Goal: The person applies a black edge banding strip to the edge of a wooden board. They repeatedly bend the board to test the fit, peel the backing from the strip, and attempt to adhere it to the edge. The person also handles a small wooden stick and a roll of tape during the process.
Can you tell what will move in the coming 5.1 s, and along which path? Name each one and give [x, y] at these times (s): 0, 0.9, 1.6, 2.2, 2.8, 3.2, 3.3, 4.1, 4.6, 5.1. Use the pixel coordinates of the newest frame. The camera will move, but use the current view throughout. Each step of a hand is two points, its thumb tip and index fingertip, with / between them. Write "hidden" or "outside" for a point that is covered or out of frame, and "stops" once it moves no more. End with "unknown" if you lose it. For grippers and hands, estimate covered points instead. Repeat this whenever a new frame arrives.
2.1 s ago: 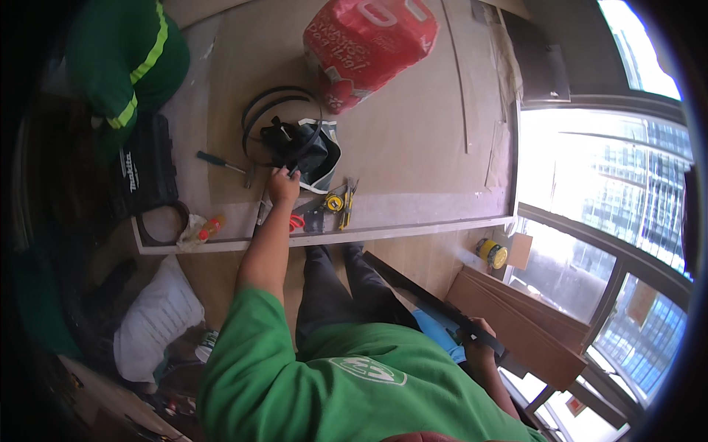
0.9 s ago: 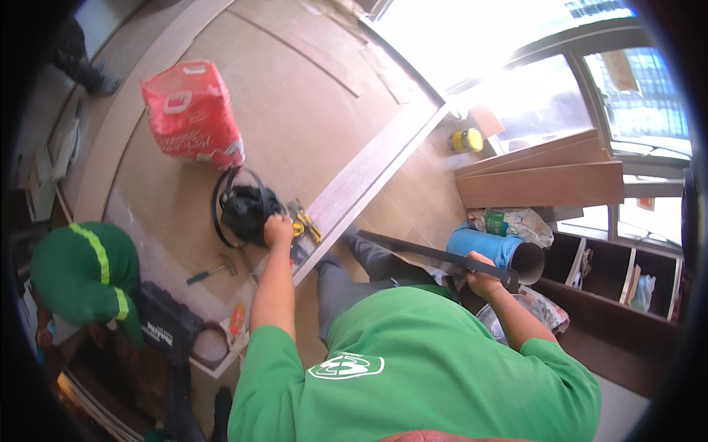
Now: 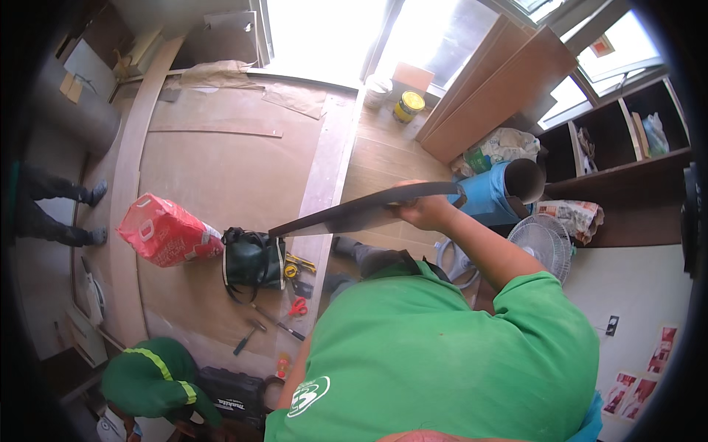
black laminated plywood board: [360, 217] [388, 172] [364, 215] [358, 212] [363, 210] [386, 198] [386, 199] [388, 214] [373, 213] [371, 205]
black edge banding strip: [404, 192] [416, 128] [449, 226] [447, 212] [437, 203] [399, 169] [396, 168] [373, 159] [375, 157] [371, 145]
left hand: [329, 317]/[327, 319] [346, 202]/[344, 201] [251, 251]/[250, 251] [244, 238]/[246, 233] [251, 242]/[258, 235] [334, 235]/[305, 219] [365, 230]/[322, 212] [382, 230]/[336, 212] [310, 299]/[276, 311] outside
right hand: [393, 212]/[389, 201] [420, 154]/[415, 141] [415, 210]/[405, 192] [408, 198]/[401, 179] [411, 197]/[404, 178] [398, 197]/[398, 184] [391, 198]/[390, 187] [382, 194]/[382, 179] [397, 177]/[385, 163] [394, 167]/[397, 148]

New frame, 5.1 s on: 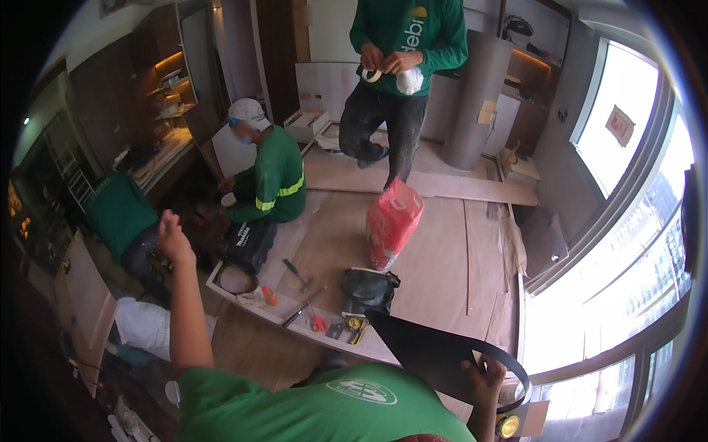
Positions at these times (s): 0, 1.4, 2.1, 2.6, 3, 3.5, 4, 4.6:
black laminated plywood board: [434, 354] [458, 379] [464, 375] [458, 372] [436, 342] [418, 307] [425, 306] [423, 321]
black edge banding strip: [478, 345] [494, 372] [485, 372] [485, 367] [458, 314] [440, 256] [447, 249] [443, 272]
left hand: [178, 215]/[178, 216] [460, 374]/[472, 355] [439, 369]/[448, 350] [443, 370]/[449, 355] [423, 336]/[420, 326] [401, 295]/[392, 289] [403, 294]/[398, 284] [403, 312]/[399, 302]
right hand: [464, 365]/[478, 366] [464, 381]/[475, 367] [448, 380]/[460, 364] [446, 373]/[456, 355] [457, 401]/[446, 387] [461, 381]/[462, 377] [438, 385]/[436, 375] [432, 387]/[417, 382]

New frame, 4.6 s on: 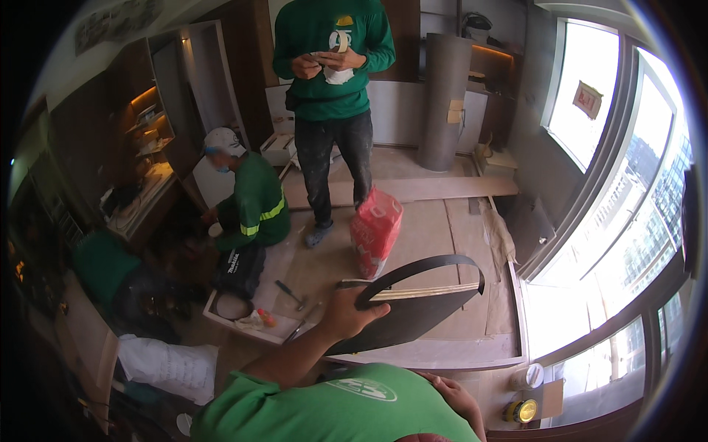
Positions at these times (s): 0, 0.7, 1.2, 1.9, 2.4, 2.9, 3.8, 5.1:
black laminated plywood board: [409, 315] [372, 319] [326, 351] [321, 366] [380, 370] [413, 362] [428, 347] [431, 341]
black edge banding strip: [420, 265] [376, 282] [328, 304] [278, 288] [348, 271] [376, 326] [298, 291] [410, 281]
left hand: [388, 309]/[383, 300] [360, 322]/[351, 312] [314, 345]/[307, 333] [247, 359]/[246, 342] [278, 361]/[277, 341] [317, 333]/[299, 316] [295, 259]/[291, 256] [405, 290]/[402, 282]
right hand: [433, 379]/[418, 377] [431, 383]/[434, 379] [426, 345]/[428, 323] [450, 356]/[449, 317] [484, 349]/[485, 331] [469, 350]/[484, 343] [477, 345]/[486, 337] [455, 342]/[471, 339]

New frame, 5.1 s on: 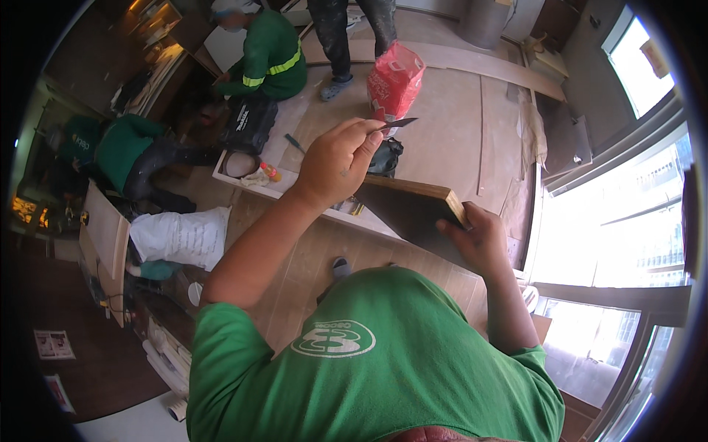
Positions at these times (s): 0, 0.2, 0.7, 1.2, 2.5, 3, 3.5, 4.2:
black laminated plywood board: [415, 213] [412, 216] [419, 216] [420, 218] [449, 191] [453, 192] [437, 190] [408, 189]
black edge banding strip: [389, 126] [381, 130] [327, 109] [385, 128] [488, 36] [493, 50] [475, 80] [413, 156]
left hand: [380, 135]/[381, 126] [367, 139]/[369, 128] [320, 152]/[318, 148] [331, 170]/[335, 167] [322, 112]/[328, 91] [328, 111]/[338, 90] [319, 112]/[328, 90] [323, 113]/[313, 89]
right hand: [443, 224]/[464, 226] [444, 226]/[465, 228] [461, 229]/[481, 233] [468, 235]/[484, 236] [566, 239]/[570, 209] [557, 248]/[568, 216] [526, 263]/[541, 235] [469, 273]/[496, 253]

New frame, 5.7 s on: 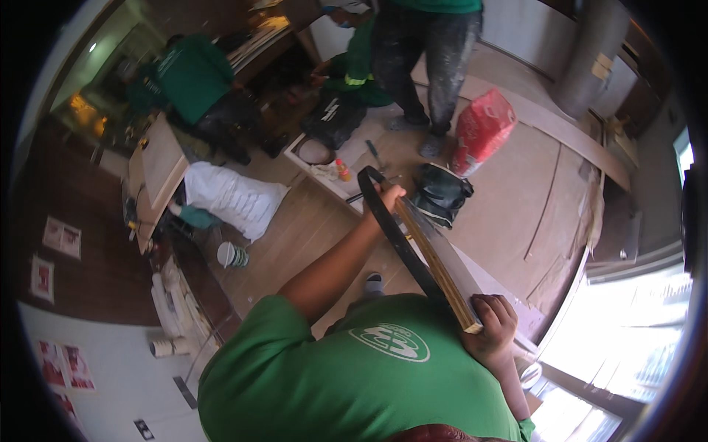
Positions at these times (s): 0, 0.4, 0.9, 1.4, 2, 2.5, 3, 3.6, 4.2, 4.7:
black laminated plywood board: [442, 263] [430, 253] [428, 251] [442, 249] [451, 265] [470, 274] [485, 327] [475, 369] [463, 394] [509, 336]
black edge banding strip: [400, 245] [382, 242] [374, 249] [422, 187] [447, 206] [483, 235] [445, 251] [510, 298] [525, 334] [516, 294]
left hand: [398, 191]/[393, 193] [386, 193]/[385, 194] [377, 191]/[374, 191] [390, 184]/[386, 188] [399, 207]/[394, 211] [418, 214]/[417, 211] [370, 203]/[377, 211] [412, 232]/[404, 235] [467, 280]/[456, 282] [463, 276]/[463, 276]
right hand: [464, 322]/[476, 302] [460, 307]/[473, 289] [449, 305]/[466, 282] [479, 287]/[488, 277] [498, 290]/[505, 282] [502, 308]/[511, 295] [460, 306]/[468, 299] [481, 333]/[485, 335] [482, 363]/[484, 366] [500, 348]/[507, 351]

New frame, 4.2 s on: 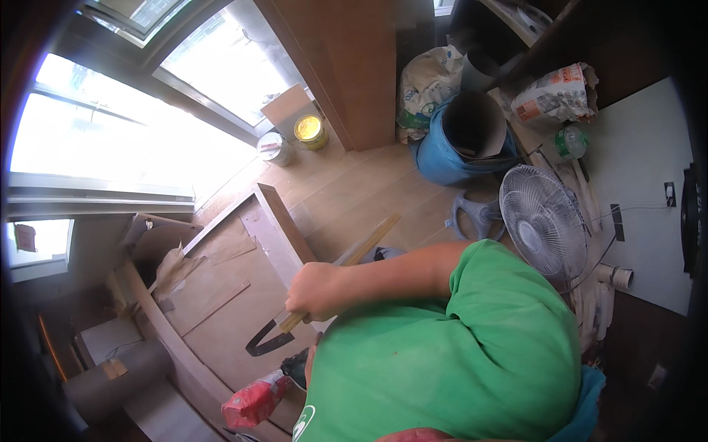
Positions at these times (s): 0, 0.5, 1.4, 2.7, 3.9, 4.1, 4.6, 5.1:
black laminated plywood board: [341, 269] [278, 327] [292, 379] [310, 403] [287, 433] [276, 423] [273, 399] [285, 430]
black edge banding strip: [261, 345] [267, 365] [279, 408] outside outside outside [257, 441] outside
left hand: [311, 346]/[321, 344] [314, 375]/[313, 370] [333, 412]/[333, 396] [342, 409]/[340, 406] outside outside outside [294, 436]/[304, 436]
right hand: [312, 318]/[310, 308] [289, 323]/[282, 311] [278, 359]/[265, 349] [281, 394]/[272, 394] [217, 419]/[211, 414] [200, 387]/[199, 390] [222, 371]/[228, 374] [249, 348]/[251, 338]

